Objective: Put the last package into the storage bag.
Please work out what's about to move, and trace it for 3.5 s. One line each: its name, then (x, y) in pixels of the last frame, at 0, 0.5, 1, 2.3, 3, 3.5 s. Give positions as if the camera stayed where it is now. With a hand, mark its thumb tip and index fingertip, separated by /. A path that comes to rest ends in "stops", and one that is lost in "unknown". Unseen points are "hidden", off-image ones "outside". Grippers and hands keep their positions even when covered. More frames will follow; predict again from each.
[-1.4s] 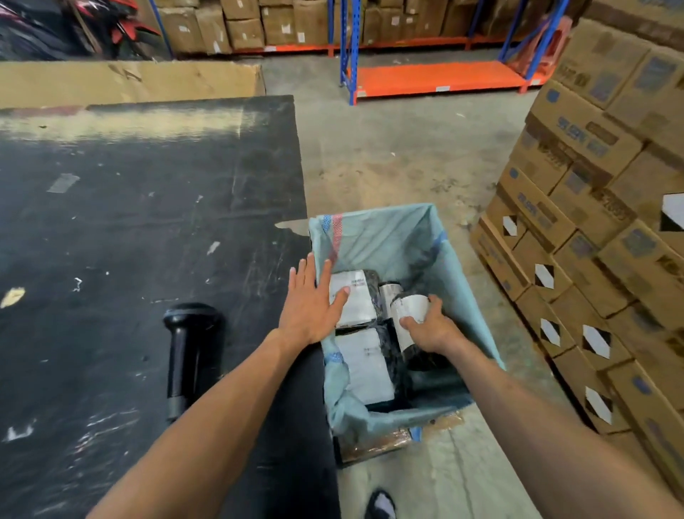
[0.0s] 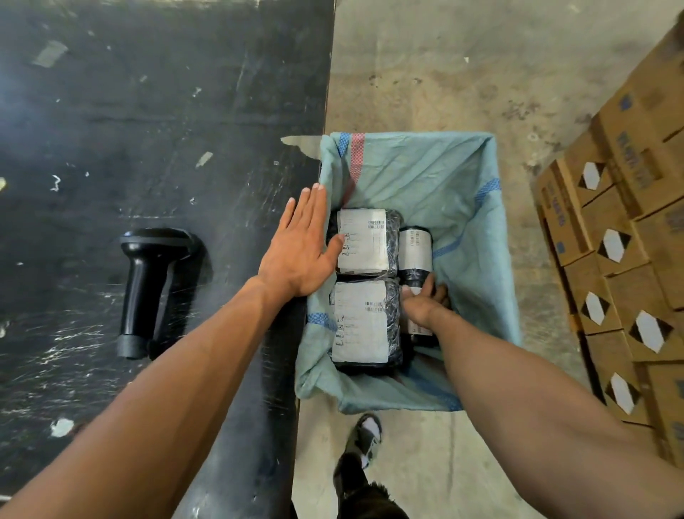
black cylindrical package with white label: (419, 319) (408, 328) hidden hidden hidden hidden
black handheld barcode scanner: (146, 284) (146, 284) (146, 284) (255, 221) stops
left hand: (338, 234)/(318, 188) (325, 234)/(305, 189) (72, 230)/(69, 230) (79, 304)/(93, 251) (112, 291)/(95, 252) (85, 300)/(94, 251)
right hand: (404, 284)/(431, 273) (411, 263)/(446, 243) (226, 221)/(280, 202) (245, 213)/(282, 169) (250, 210)/(289, 167) (246, 207)/(287, 163)

